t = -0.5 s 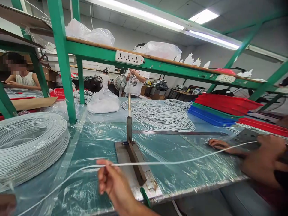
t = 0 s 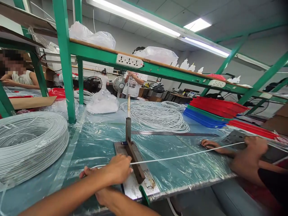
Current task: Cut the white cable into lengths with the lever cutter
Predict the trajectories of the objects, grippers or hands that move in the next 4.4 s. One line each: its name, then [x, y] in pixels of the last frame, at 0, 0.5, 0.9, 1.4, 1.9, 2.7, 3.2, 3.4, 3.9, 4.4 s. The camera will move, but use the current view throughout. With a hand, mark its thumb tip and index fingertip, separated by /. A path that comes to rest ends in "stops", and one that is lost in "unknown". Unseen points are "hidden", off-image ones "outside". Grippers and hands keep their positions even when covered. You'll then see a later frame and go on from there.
cutter lever with blade and brass-coloured handle: [129, 113] [129, 113] [129, 112] [141, 115] [162, 168] [153, 181] [159, 142] [146, 117] [129, 112] [131, 110]
white cable: [126, 164] [130, 161] [132, 158] [131, 158] [130, 158] [129, 159] [128, 160] [132, 166] [125, 159] [131, 162]
left hand: [131, 168]/[132, 164] [137, 160]/[138, 165] [135, 157]/[136, 163] [134, 156]/[132, 163] [133, 156]/[130, 164] [133, 157]/[129, 164] [136, 156]/[131, 168] [141, 161]/[136, 173] [134, 154]/[129, 167] [144, 161]/[140, 145]
right hand: [85, 166]/[80, 181] [125, 142]/[123, 150] [129, 100]/[127, 105] [152, 100]/[144, 105] [169, 175]/[161, 170] [157, 201]/[159, 201] [170, 137]/[157, 137] [158, 101]/[145, 108] [137, 99]/[129, 101] [146, 109]/[134, 109]

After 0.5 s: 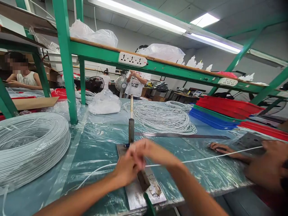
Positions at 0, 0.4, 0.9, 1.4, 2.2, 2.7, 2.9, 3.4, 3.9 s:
cutter lever with blade and brass-coloured handle: [132, 114] [132, 113] [144, 116] [169, 177] [159, 190] [166, 147] [150, 119] [131, 113] [134, 112]
white cable: [133, 166] [135, 163] [134, 162] [133, 162] [132, 163] [131, 165] [136, 172] [128, 165] [135, 170]
left hand: [140, 165]/[142, 171] [139, 162]/[139, 168] [137, 160]/[135, 168] [137, 161]/[133, 168] [137, 161]/[132, 169] [140, 162]/[135, 174] [146, 167]/[140, 180] [137, 160]/[132, 173] [150, 169]/[144, 150]
right hand: [128, 147]/[126, 155] [131, 100]/[129, 105] [157, 100]/[148, 106] [178, 186]/[168, 177] [164, 214]/[166, 213] [178, 142]/[163, 141] [164, 101]/[149, 109] [140, 99]/[131, 101] [151, 110]/[138, 110]

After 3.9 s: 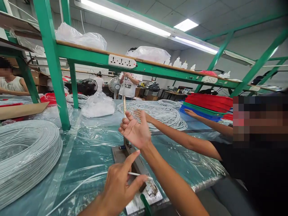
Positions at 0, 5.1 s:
white cable: [128, 173] [122, 168]
left hand: [142, 171]/[137, 152] [128, 171]/[128, 168]
right hand: [141, 111]/[128, 112] [121, 101]/[120, 107]

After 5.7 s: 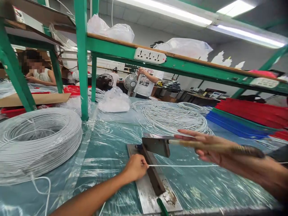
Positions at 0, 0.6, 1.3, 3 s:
cutter lever with blade and brass-coloured handle: [184, 143] [185, 179] [185, 181] [170, 123]
white cable: [144, 165] [149, 169] [149, 166] [145, 162]
left hand: [147, 166]/[149, 169] [150, 169]/[150, 171] [152, 166]/[149, 169] [157, 163]/[147, 165]
right hand: [192, 138]/[183, 133] [188, 191]/[201, 208] [191, 201]/[198, 210] [189, 109]/[172, 115]

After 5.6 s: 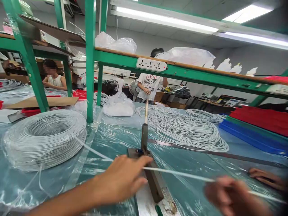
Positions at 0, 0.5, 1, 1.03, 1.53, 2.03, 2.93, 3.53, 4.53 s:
cutter lever with blade and brass-coloured handle: [146, 119] [146, 119] [146, 119] [146, 119] [146, 119] [147, 118] [185, 173] [184, 190] [167, 124]
white cable: [146, 169] [165, 161] [115, 168] [115, 168] [149, 169] [147, 171] [148, 170] [149, 170] [147, 172]

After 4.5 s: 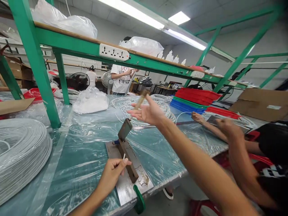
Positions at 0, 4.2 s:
cutter lever with blade and brass-coloured handle: [133, 112] [118, 110]

